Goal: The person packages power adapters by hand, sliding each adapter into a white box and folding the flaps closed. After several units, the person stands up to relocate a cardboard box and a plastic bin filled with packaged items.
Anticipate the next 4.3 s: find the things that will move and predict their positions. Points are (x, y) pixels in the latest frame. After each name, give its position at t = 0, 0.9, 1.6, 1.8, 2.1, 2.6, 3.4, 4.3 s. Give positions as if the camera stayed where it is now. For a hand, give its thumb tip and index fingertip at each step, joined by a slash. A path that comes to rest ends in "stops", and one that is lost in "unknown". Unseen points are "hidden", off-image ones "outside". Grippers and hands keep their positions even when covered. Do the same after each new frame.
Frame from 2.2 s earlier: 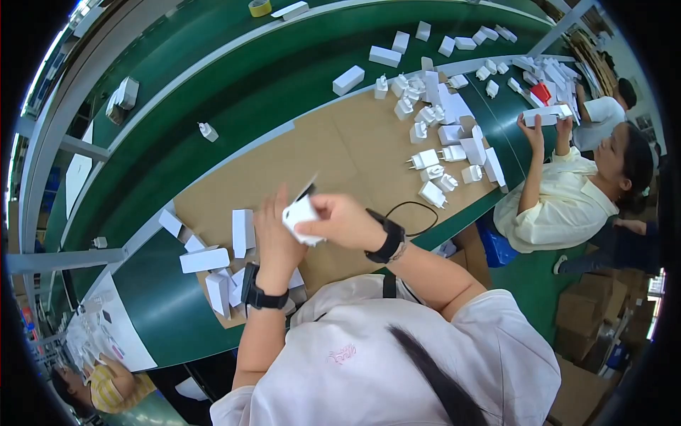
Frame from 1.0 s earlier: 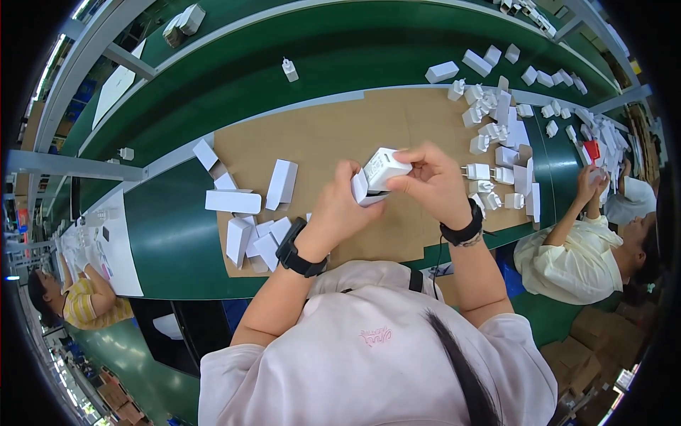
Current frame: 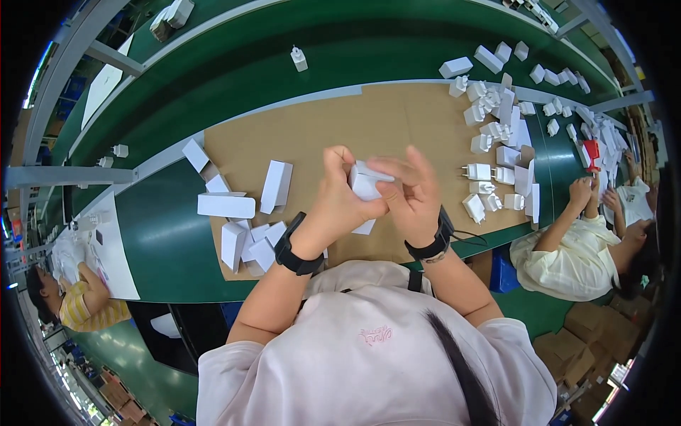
white power adapter: (299, 60) (299, 60) (282, 52) (279, 50) (309, 84) (365, 151) hidden hidden
small white box: (368, 182) (364, 180) (413, 30) stops
small white box: (277, 186) (277, 186) (266, 145) (250, 148) (306, 169) (336, 183) (365, 209) (375, 214)
left hand: (385, 195)/(352, 158) (369, 183)/(337, 141) (269, 138)/(252, 127) (228, 153)/(240, 145) (304, 181)/(298, 156) (349, 219)/(318, 182) (386, 239)/(362, 184) (398, 256)/(365, 202)
right hand: (390, 179)/(385, 157) (364, 173)/(355, 148) (323, 58)/(326, 54) (289, 61)/(285, 52) (348, 95)/(349, 71) (379, 154)/(376, 96) (385, 207)/(378, 202) (406, 211)/(392, 201)

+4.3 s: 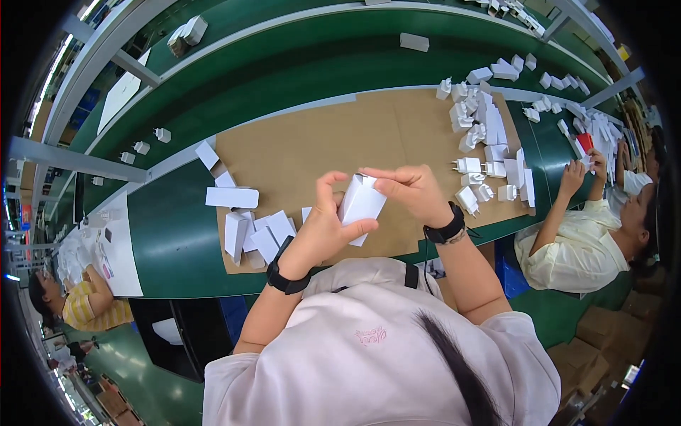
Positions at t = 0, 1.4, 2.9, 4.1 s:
small white box: (362, 202) (465, 48) stops
left hand: (375, 227)/(345, 178) (431, 136)/(426, 126) (491, 99)/(489, 85) (352, 190)/(342, 168)
right hand: (379, 183)/(367, 175) (540, 183)/(560, 157) (488, 136)/(505, 133) (419, 173)/(439, 134)

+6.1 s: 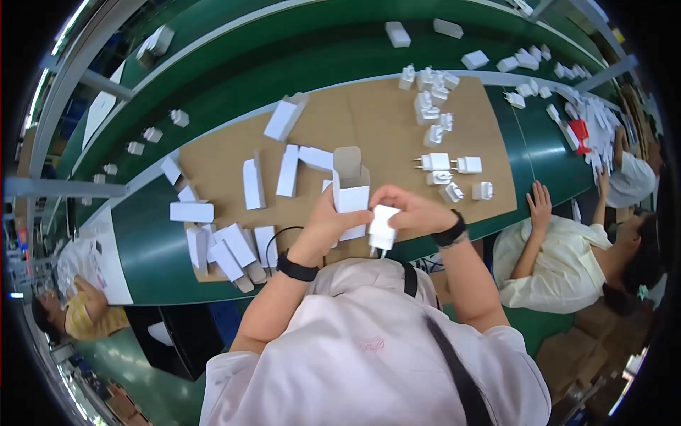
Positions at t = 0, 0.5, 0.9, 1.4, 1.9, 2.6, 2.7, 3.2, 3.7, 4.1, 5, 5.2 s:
white power adapter: (383, 228) (369, 168) (369, 176) hidden hidden hidden hidden hidden hidden hidden hidden hidden
white power adapter: (439, 178) (439, 178) (439, 178) (439, 178) (439, 178) (439, 178) (439, 178) (439, 178) (439, 178) (430, 177) (366, 197) (355, 191)
small white box: (350, 198) (343, 203) (350, 200) (347, 186) (344, 185) (329, 174) (324, 170) (315, 128) (365, 38) stops
small white box: (352, 230) (352, 230) (352, 230) (352, 230) (352, 230) (352, 230) (352, 230) (352, 230) (325, 201) (334, 201) (312, 205) (323, 213)
left hand: (366, 215)/(358, 188) (369, 224)/(353, 186) (373, 220)/(353, 185) (365, 203)/(340, 168) (365, 210)/(338, 173) (360, 212)/(332, 165) (358, 207)/(328, 164) (322, 180)/(294, 162) (336, 222)/(314, 195) (333, 223)/(317, 198) (327, 225)/(295, 188) (338, 225)/(307, 206)
right hand: (392, 220)/(373, 203) (390, 176)/(381, 139) (388, 184)/(374, 161) (368, 185)/(360, 163) (366, 181)/(356, 164) (356, 170)/(346, 161) (352, 170)/(344, 163) (341, 124)/(342, 115) (420, 147)/(425, 132) (434, 182)/(438, 164) (379, 189)/(365, 173) (371, 184)/(358, 169)

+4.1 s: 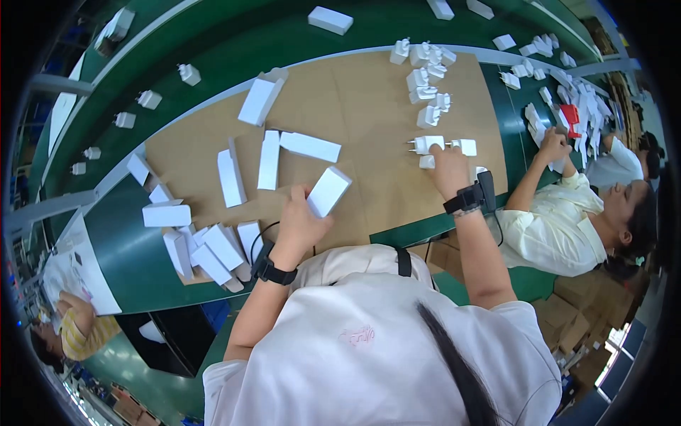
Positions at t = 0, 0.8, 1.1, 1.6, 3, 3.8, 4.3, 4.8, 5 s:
white power adapter: (428, 162) (371, 197) (360, 193) (352, 239) (329, 184) hidden hidden hidden hidden
small white box: (329, 192) (314, 228) (326, 232) (338, 224) (328, 224) (324, 208) (317, 190) (315, 176) (310, 107)
left hand: (327, 215)/(308, 187) (329, 227)/(291, 186) (340, 224)/(306, 205) (346, 252)/(343, 191) (352, 221)/(314, 173) (359, 220)/(312, 176) (343, 205)/(310, 167) (342, 189)/(305, 152) (306, 160)/(270, 135)
right hand: (431, 168)/(436, 148) (387, 186)/(368, 165) (379, 182)/(361, 162) (369, 239)/(346, 203) (370, 198)/(355, 162) (350, 183)/(330, 168) (343, 173)/(330, 157) (338, 169)/(326, 150) (328, 90)/(325, 77)

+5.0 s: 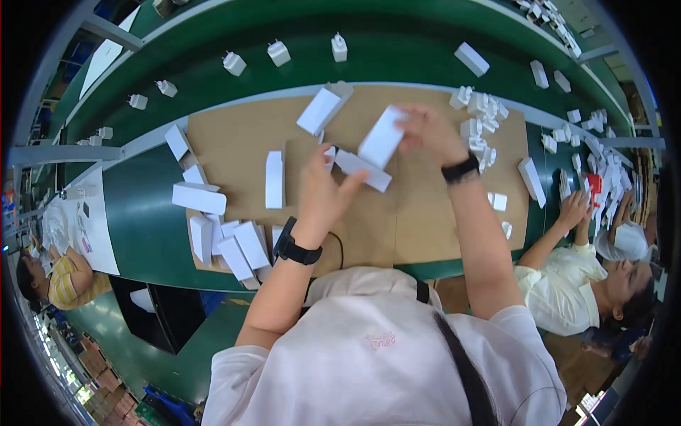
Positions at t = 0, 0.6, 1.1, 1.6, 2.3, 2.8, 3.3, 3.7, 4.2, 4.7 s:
white power adapter: (338, 48) (352, 52) (355, 121) (339, 182) hidden hidden hidden hidden hidden hidden
white power adapter: (279, 53) (279, 53) (279, 53) (279, 53) (279, 53) (279, 53) (279, 53) (279, 53) (308, 71) (352, 102)
small white box: (383, 136) (455, 51) stops
small white box: (329, 158) (321, 162) (343, 184) (344, 181) (349, 186) (352, 192) (348, 177) (385, 71) (423, 55) (423, 55)
small white box: (321, 110) (321, 110) (321, 110) (321, 110) (321, 110) (321, 110) (321, 110) (324, 108) (325, 108) (320, 150)
left hand: (363, 185)/(334, 151) (326, 180)/(312, 164) (360, 197)/(343, 162) (368, 194)/(350, 157) (381, 200)/(344, 157) (383, 216)/(339, 161) (375, 194)/(335, 150) (340, 126)/(305, 100) (325, 123)/(305, 107) (328, 158)/(301, 133)
right hand: (400, 123)/(398, 109) (351, 44)/(352, 38) (376, 138)/(386, 99) (383, 163)/(380, 129) (373, 175)/(382, 118) (375, 178)/(361, 161) (368, 178)/(353, 156) (401, 69)/(406, 61) (351, 46)/(352, 43) (366, 113)/(372, 61)

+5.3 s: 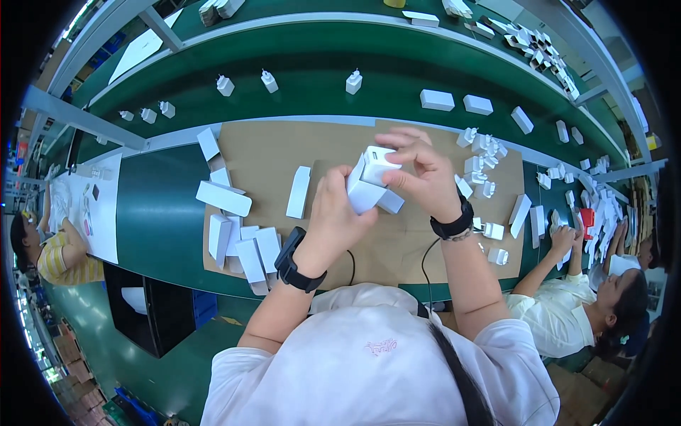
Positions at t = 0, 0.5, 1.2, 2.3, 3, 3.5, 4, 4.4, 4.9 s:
white power adapter: (353, 82) (353, 82) (353, 82) (353, 82) (364, 130) (372, 171) (403, 161) (386, 183) hidden
small white box: (363, 191) (365, 194) (368, 199) (367, 186) (441, 99) stops
small white box: (299, 192) (299, 192) (299, 192) (299, 192) (305, 174) (316, 163) (352, 196) (361, 205) (360, 197)
left hand: (369, 207)/(349, 172) (383, 210)/(359, 173) (376, 215)/(354, 179) (382, 199)/(352, 162) (320, 171)/(299, 160) (335, 164)/(313, 141) (361, 207)/(338, 172) (370, 218)/(348, 180) (370, 213)/(346, 173)
right hand: (385, 179)/(388, 153) (379, 188)/(373, 173) (386, 187)/(374, 175) (379, 188)/(372, 173) (395, 91)/(398, 92) (384, 162)/(364, 144) (418, 172)/(423, 136) (397, 191)/(405, 167) (391, 186)/(394, 160)

